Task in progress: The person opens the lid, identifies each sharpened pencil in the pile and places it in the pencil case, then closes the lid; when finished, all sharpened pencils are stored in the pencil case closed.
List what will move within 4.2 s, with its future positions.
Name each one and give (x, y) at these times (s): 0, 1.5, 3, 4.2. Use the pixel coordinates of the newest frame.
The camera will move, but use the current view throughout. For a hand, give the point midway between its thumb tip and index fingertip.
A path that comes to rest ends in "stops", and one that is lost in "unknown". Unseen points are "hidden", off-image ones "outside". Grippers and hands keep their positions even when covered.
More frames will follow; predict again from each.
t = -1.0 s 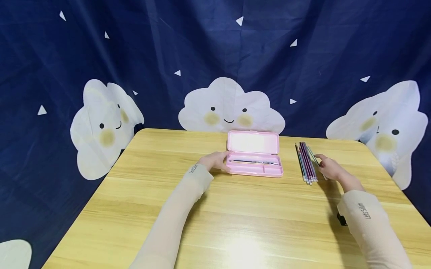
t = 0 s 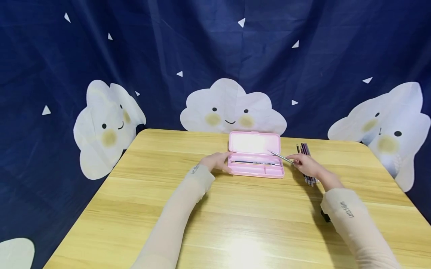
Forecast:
long green pencil: (284, 158) (250, 160) (254, 162) (254, 162)
right hand: (290, 162) (258, 160) (281, 156) (302, 162)

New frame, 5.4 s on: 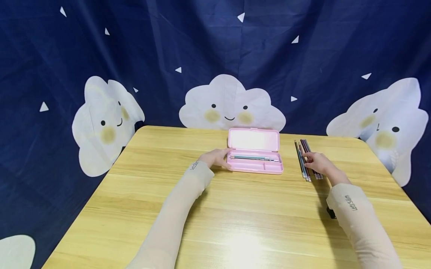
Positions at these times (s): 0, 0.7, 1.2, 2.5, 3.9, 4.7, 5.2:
red-pink pencil: (304, 161) (303, 162) (303, 162) (276, 154) (251, 154) (255, 156) (255, 156)
right hand: (304, 161) (301, 162) (302, 165) (284, 158) (258, 154) (268, 153) (278, 154)

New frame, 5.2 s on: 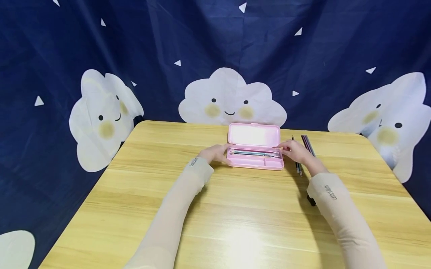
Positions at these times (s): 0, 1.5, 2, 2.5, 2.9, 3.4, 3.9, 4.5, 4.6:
short green pencil: (300, 164) hidden (300, 160) (303, 159) (302, 152) (294, 147) (276, 149) (257, 152) (254, 152)

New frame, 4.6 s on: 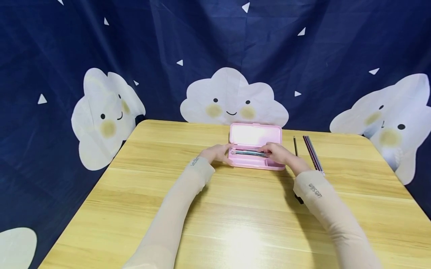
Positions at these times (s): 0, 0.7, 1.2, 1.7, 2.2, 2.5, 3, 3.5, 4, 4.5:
right hand: (262, 153) (258, 154) (266, 151) (278, 152) (289, 154) (293, 155) (296, 156) (297, 157) (298, 155) (299, 148)

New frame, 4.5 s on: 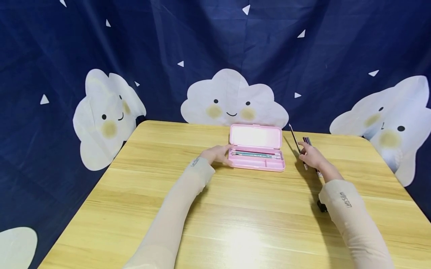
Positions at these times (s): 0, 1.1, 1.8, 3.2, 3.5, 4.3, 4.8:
black pencil: (298, 148) (260, 149) (254, 152) stops
right hand: (299, 149) (271, 152) (264, 152) (278, 152) (269, 154) (253, 154) (261, 152)

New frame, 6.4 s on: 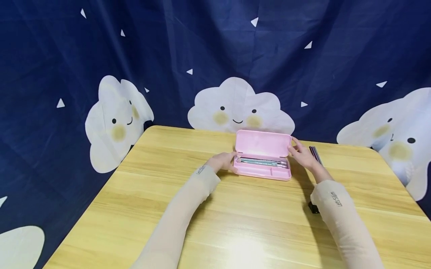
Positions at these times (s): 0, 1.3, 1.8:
pink pencil case: (263, 156) (263, 166) hidden
right hand: (290, 142) (286, 165) unknown

